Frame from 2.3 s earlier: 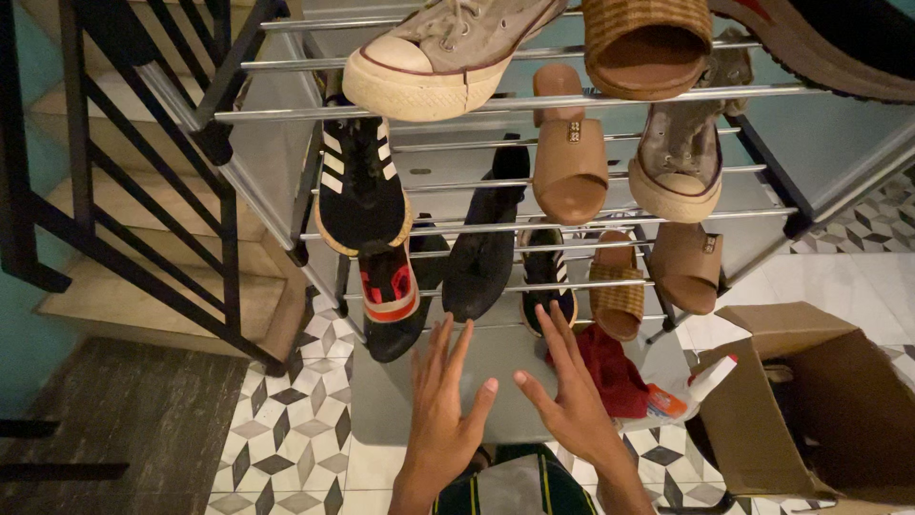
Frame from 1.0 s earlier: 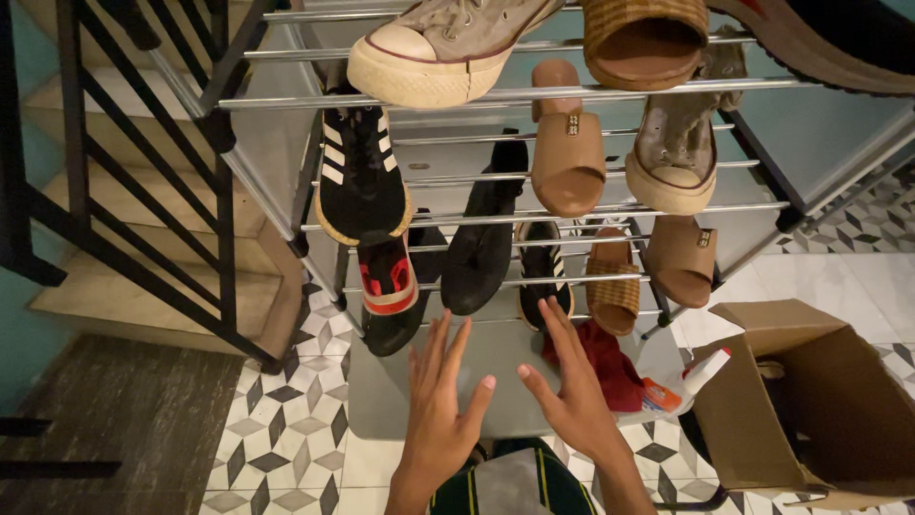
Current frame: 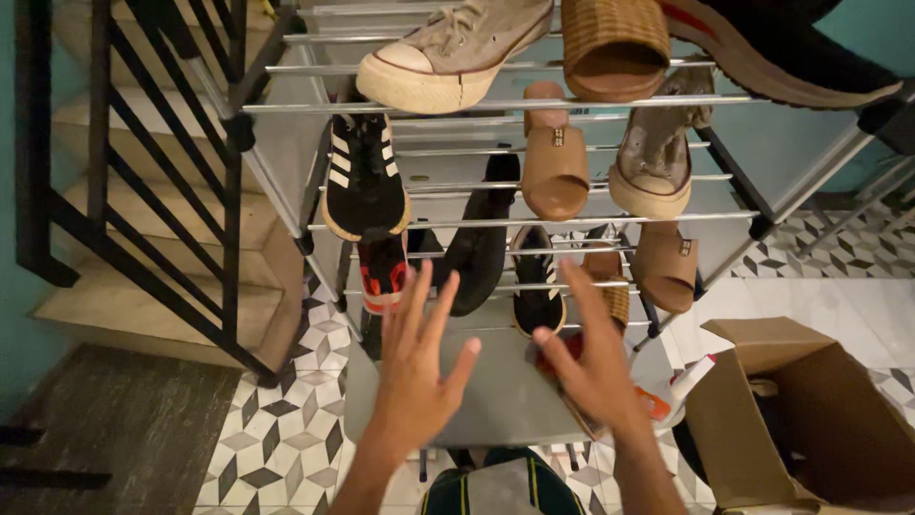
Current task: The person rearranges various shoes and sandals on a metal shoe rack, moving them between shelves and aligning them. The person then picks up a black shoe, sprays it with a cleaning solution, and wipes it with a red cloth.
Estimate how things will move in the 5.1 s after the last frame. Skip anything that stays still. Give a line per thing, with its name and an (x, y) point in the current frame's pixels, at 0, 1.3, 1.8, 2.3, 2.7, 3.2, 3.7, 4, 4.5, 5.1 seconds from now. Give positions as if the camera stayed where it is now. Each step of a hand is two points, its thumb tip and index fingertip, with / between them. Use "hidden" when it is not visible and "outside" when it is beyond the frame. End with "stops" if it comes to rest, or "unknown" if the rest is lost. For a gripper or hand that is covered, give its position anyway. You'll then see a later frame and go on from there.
grey high-top canvas sneaker: (457, 46) (458, 44) (436, 102) (507, 272) (491, 320) (492, 334) (602, 333) (755, 352) (855, 338) outside
left hand: (474, 341)/(451, 274) (393, 109)/(390, 52) (320, 220)/(245, 162) (369, 314)/(369, 278) (426, 348)/(419, 317) (456, 373)/(444, 317) (645, 370)/(615, 283) (758, 437)/(854, 399) (862, 438)/outside (744, 135)/(828, 39)
right hand: (539, 333)/(566, 265) (568, 135)/(601, 67) (586, 121)/(612, 67) (649, 226)/(627, 174) (606, 282)/(582, 273) (586, 322)/(556, 313) (642, 326)/(607, 309) (825, 369)/(798, 322) (900, 427)/outside outside

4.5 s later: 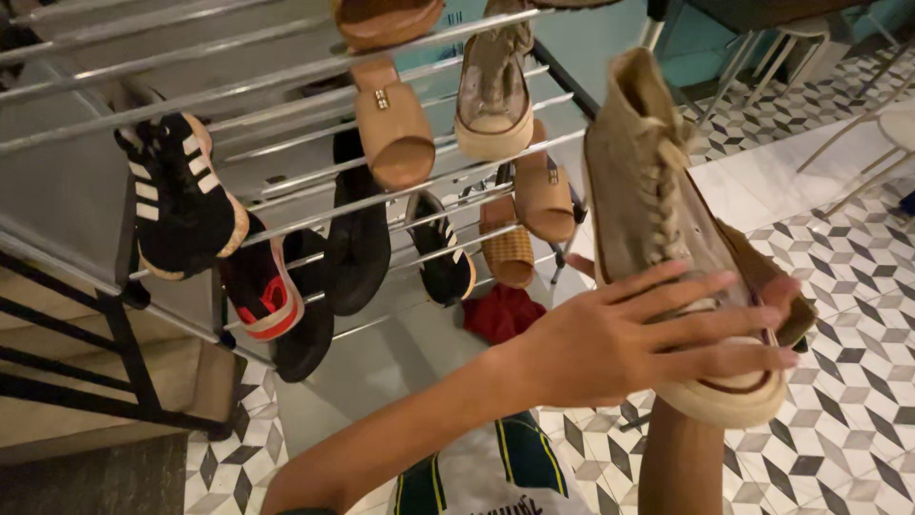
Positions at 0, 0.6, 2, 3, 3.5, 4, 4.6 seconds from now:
grey high-top canvas sneaker: (672, 243) (758, 179) outside outside outside outside outside
grey high-top canvas sneaker with star patch: (495, 89) (495, 89) (495, 89) (495, 89) (495, 89) (504, 91) (505, 106)
woven checked slide sandal: (386, 17) (386, 17) (258, 10) outside stops
left hand: (681, 338)/(780, 354) (532, 70)/outside (399, 30)/outside (472, 77)/outside (542, 183)/(572, 133) (510, 183)/(535, 134) (491, 180)/(504, 121)
right hand: (729, 309)/(762, 284) (823, 230)/(795, 200) outside (641, 56)/outside (645, 41)/outside (639, 15)/outside (635, 5)/outside

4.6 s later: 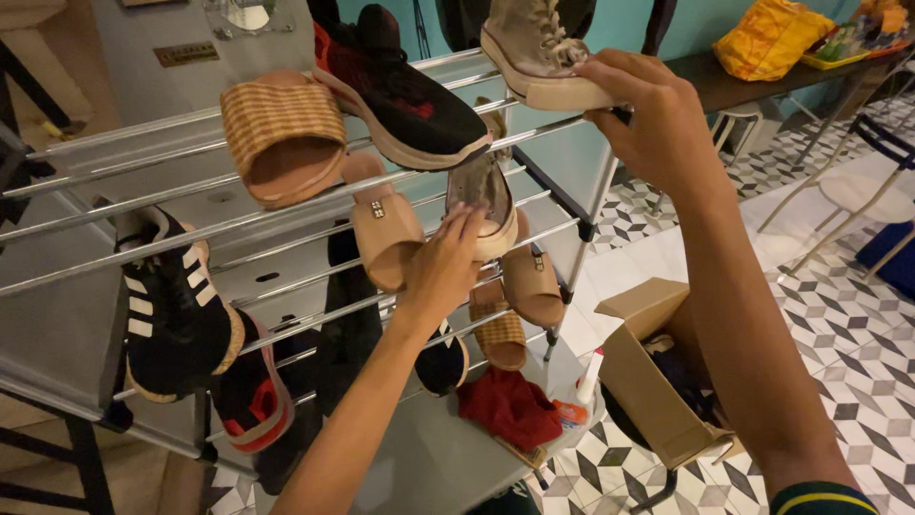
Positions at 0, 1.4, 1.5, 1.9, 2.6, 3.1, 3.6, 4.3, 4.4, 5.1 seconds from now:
grey high-top canvas sneaker: (543, 54) (564, 72) (564, 72) (564, 72) (564, 72) (564, 72) (517, 31) (509, 31) (492, 34) (450, 38)
grey high-top canvas sneaker with star patch: (483, 193) (578, 335) (554, 306) (413, 219) (685, 271) (750, 184) (803, 181) (779, 191) (769, 191) (661, 88)
left hand: (474, 259)/(483, 206) (471, 345)/(457, 275) (431, 346)/(414, 270) (337, 341)/(281, 260) (557, 308)/(602, 244) (571, 187)/(577, 112) (570, 126)/(585, 46) (530, 102)/(567, 42) (520, 91)/(556, 33) (491, 101)/(513, 54)
right hand: (593, 112)/(583, 66) (617, 135)/(628, 71) (626, 144)/(637, 79) (619, 180)/(618, 114) (641, 227)/(628, 130) (774, 192)/(741, 109) (806, 201)/(758, 113) (792, 207)/(743, 119) (789, 204)/(744, 119) (694, 63)/(668, 18)

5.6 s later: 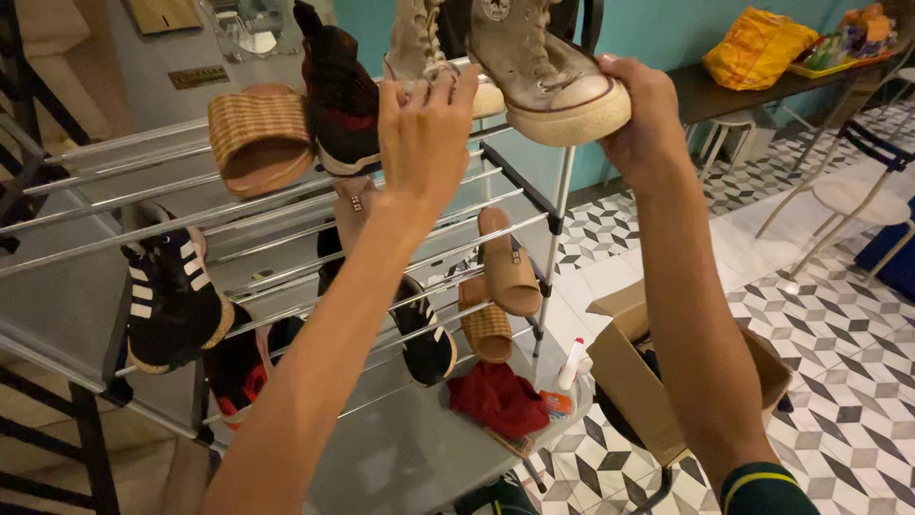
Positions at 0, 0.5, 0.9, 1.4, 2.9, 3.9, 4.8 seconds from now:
grey high-top canvas sneaker with star patch: (540, 74) (540, 83) (543, 89) (551, 96) (498, 33) (498, 45) (508, 44)
left hand: (450, 129)/(471, 66) (446, 116)/(468, 60) (461, 107)/(456, 54) (457, 105)/(449, 47) (445, 99)/(423, 32) (457, 122)/(476, 66) (464, 125)/(474, 67)
right hand: (613, 55)/(591, 60) (613, 79)/(593, 80) (542, 225)/(548, 139) (532, 234)/(533, 165) (536, 90)/(524, 55) (557, 83)/(548, 46) (563, 107)/(553, 75)

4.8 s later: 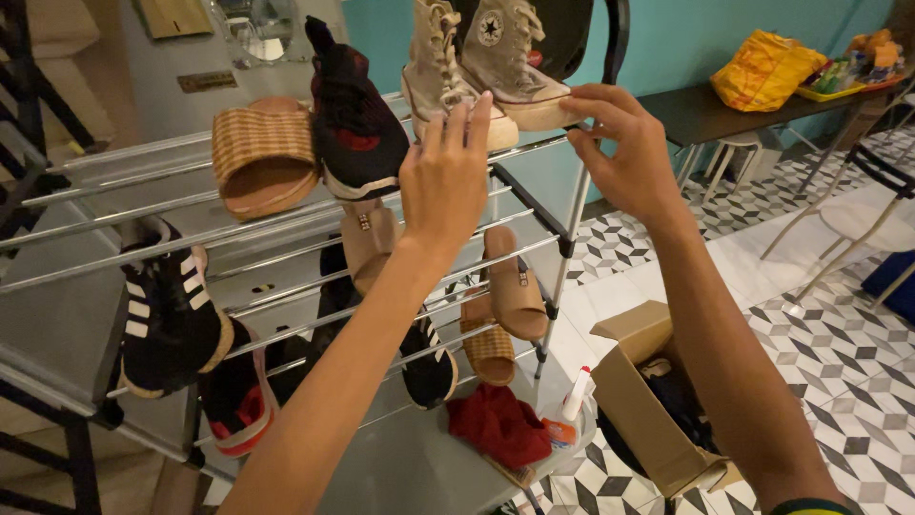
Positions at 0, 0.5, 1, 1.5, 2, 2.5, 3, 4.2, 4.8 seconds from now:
grey high-top canvas sneaker: (448, 79) (423, 109) stops
grey high-top canvas sneaker with star patch: (518, 69) (523, 91) stops
black and red running shoe: (355, 122) (355, 122) (355, 122) (316, 113) (316, 108) (397, 205) (515, 287) (497, 187) (495, 193)
left hand: (470, 149)/(482, 92) (425, 190)/(403, 115) (341, 205)/(311, 135) (334, 197)/(309, 131) (347, 200)/(318, 129) (449, 313)/(449, 303) (549, 414)/(551, 388) (496, 247)/(504, 218) (501, 254)/(503, 218)
right hand: (572, 134)/(563, 101) (505, 150)/(496, 113) (370, 209)/(349, 152) (375, 189)/(348, 160) (396, 186)/(363, 161) (507, 302)/(496, 284) (598, 391)/(580, 375) (538, 241)/(526, 221) (536, 246)/(526, 223)

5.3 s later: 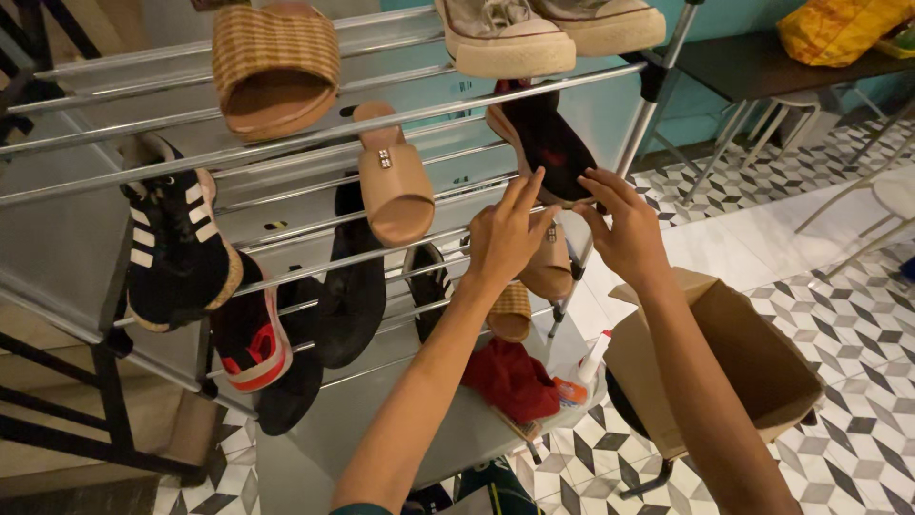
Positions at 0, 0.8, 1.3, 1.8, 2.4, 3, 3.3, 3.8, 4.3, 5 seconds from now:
black and red running shoe: (543, 140) (538, 142) (464, 171) stops
tan heeled slide sandal with buckle: (393, 179) (393, 179) (393, 179) (377, 163) (379, 176) (458, 280) (467, 170) (420, 16) (390, 42) (400, 53)
left hand: (556, 210)/(539, 169) (550, 205)/(540, 167) (496, 222)/(499, 193) (378, 212)/(350, 174) (375, 223)/(356, 189) (479, 416)/(440, 352) (482, 328)/(437, 253) (410, 165)/(378, 87) (409, 186)/(387, 116) (400, 195)/(389, 132)
right hand: (577, 209)/(582, 179) (573, 206)/(581, 177) (520, 202)/(518, 176) (394, 198)/(388, 133) (407, 193)/(375, 144) (499, 331)/(482, 286) (539, 206)/(512, 142) outside (432, 31)/outside (439, 66)/outside

